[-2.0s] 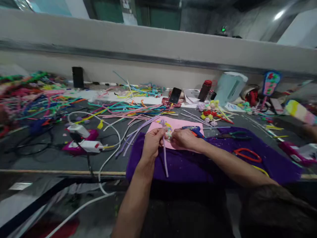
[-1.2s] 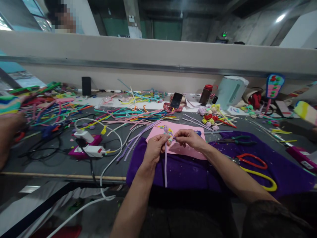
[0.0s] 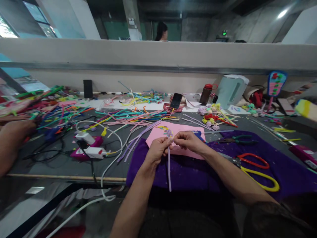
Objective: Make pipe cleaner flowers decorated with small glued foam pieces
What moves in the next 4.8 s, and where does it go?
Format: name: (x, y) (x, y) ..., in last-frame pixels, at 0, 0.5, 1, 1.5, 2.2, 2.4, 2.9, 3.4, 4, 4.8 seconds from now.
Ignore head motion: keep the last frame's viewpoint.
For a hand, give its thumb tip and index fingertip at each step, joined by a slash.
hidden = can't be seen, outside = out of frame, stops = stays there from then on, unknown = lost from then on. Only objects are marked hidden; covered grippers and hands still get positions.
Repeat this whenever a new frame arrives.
blue hot glue gun: (198, 135) (198, 135) (198, 135) (198, 135) (201, 126) (203, 125) (202, 129) (193, 134) (191, 139) (190, 140)
right hand: (175, 141)/(176, 144) (178, 142)/(179, 143) (181, 136)/(181, 138) (204, 125)/(204, 129) (202, 134)/(202, 131) (206, 126)/(201, 128) (203, 134)/(198, 132) (194, 146)/(190, 145) (190, 150)/(188, 149) (189, 150)/(186, 146)

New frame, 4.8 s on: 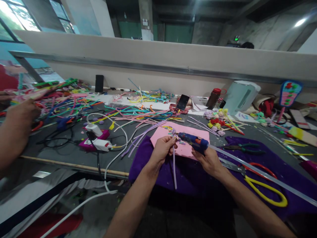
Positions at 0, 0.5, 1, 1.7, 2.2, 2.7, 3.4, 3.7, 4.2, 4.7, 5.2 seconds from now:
purple pipe cleaner flower: (174, 157) (174, 157) (174, 157) (173, 157) (174, 156) (174, 157) (173, 162) (172, 161) (167, 164) stops
blue hot glue gun: (196, 141) (197, 142) (196, 143) (194, 144) (211, 130) (205, 135) (211, 139) stops
left hand: (178, 137)/(176, 144) (177, 138)/(176, 144) (177, 137)/(176, 144) (177, 138)/(176, 144) (177, 138)/(175, 143) (179, 139)/(176, 144) (180, 141)/(178, 149) (181, 142)/(180, 148) (184, 150)/(181, 157) stops
right hand: (193, 152)/(191, 148) (195, 153)/(192, 150) (193, 153)/(191, 150) (193, 154)/(190, 147) (212, 134)/(212, 136) (208, 136)/(210, 140) (185, 145)/(183, 144) (188, 142)/(186, 143) (192, 139)/(190, 140) (189, 144)/(188, 146) (189, 145)/(188, 146)

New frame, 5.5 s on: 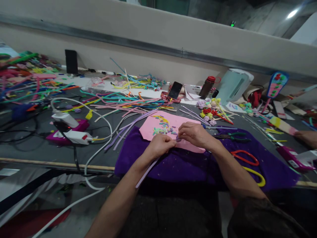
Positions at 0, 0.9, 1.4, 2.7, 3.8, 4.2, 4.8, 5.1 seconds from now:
purple pipe cleaner flower: (158, 159) (161, 152) (163, 152) (163, 145) (151, 141) (151, 138) stops
left hand: (175, 143)/(170, 151) (175, 136)/(175, 142) (175, 135)/(171, 145) (168, 129)/(170, 132) (150, 122)/(153, 122) (148, 121)/(152, 122) (149, 122)/(153, 123) (150, 122)/(154, 123)
right hand: (181, 137)/(179, 138) (179, 141)/(172, 126) (178, 142)/(172, 128) (188, 126)/(185, 125) (180, 128)/(177, 128) (177, 133)/(175, 134) (171, 122)/(167, 122) (162, 117)/(160, 115)

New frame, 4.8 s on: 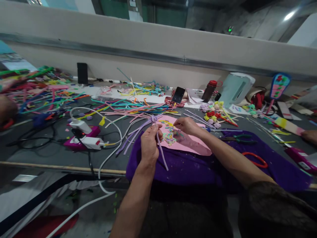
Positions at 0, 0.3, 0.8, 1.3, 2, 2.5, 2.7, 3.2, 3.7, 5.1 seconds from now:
purple pipe cleaner flower: (159, 141) (159, 142) (159, 142) (161, 142) (168, 141) (167, 141) (168, 142) (170, 142) (170, 142) (159, 136)
left hand: (158, 126)/(161, 127) (158, 126)/(162, 126) (160, 126)/(164, 128) (165, 126)/(167, 129) (180, 126)/(178, 130) (177, 126)/(175, 130) (179, 127)/(176, 132) (180, 127)/(179, 133) (179, 127)/(178, 134) (160, 116)/(160, 120)
right hand: (176, 125)/(173, 126) (167, 121)/(166, 119) (173, 121)/(171, 120) (180, 128)/(179, 128) (181, 129)/(180, 129) (181, 130)/(181, 130) (181, 131)/(181, 131) (183, 128)/(182, 131) (183, 128)/(181, 131) (196, 124)/(192, 122)

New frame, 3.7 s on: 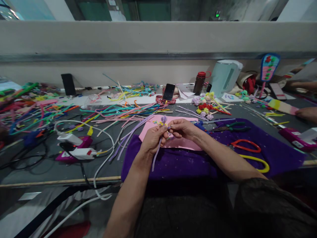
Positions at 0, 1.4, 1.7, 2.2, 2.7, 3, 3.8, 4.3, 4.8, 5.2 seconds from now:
purple pipe cleaner flower: (159, 142) (148, 138) (153, 141) (155, 142) (155, 144) stops
blue hot glue gun: (199, 125) (199, 125) (193, 124) (196, 121) (194, 119) (192, 121) (184, 124) (185, 125) (184, 127) (179, 130)
small yellow foam piece: (168, 128) hidden hidden hidden (162, 129) (163, 128) (161, 125) (161, 124) (161, 125) (162, 127)
left hand: (167, 127)/(167, 134) (145, 118)/(147, 122) (157, 123)/(157, 127) (160, 123)/(160, 131) (162, 125)/(162, 132) (163, 126)/(162, 131) (162, 126)/(162, 133) (160, 126)/(162, 130) (163, 127)/(162, 132) (162, 129)/(162, 133)
right hand: (171, 127)/(170, 129) (186, 120)/(182, 118) (197, 123)/(200, 125) (198, 126)/(202, 128) (198, 118)/(196, 118) (192, 126)/(191, 121) (190, 133)/(187, 128) (188, 135)/(185, 127) (186, 136)/(183, 127) (185, 137)/(183, 133)

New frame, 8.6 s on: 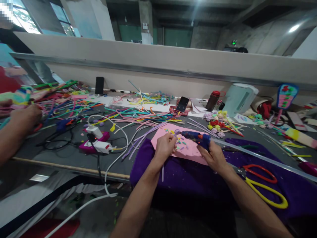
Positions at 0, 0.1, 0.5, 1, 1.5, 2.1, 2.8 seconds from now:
purple pipe cleaner flower: (166, 152) (167, 152) (166, 152) (167, 152) (170, 154) (169, 157) (172, 158)
blue hot glue gun: (199, 139) (198, 139) (205, 135) (199, 142) (199, 142) (197, 143) hidden
left hand: (176, 138)/(176, 142) (176, 139)/(176, 142) (176, 138)/(176, 142) (179, 137)/(176, 145) (184, 141)/(180, 148) (185, 145)/(182, 152) (184, 149)/(182, 157)
right hand: (199, 148)/(201, 147) (198, 148)/(200, 148) (206, 143)/(203, 143) (205, 143)/(207, 144) (188, 146)/(186, 145) (199, 138)/(197, 140) (190, 144)/(190, 145)

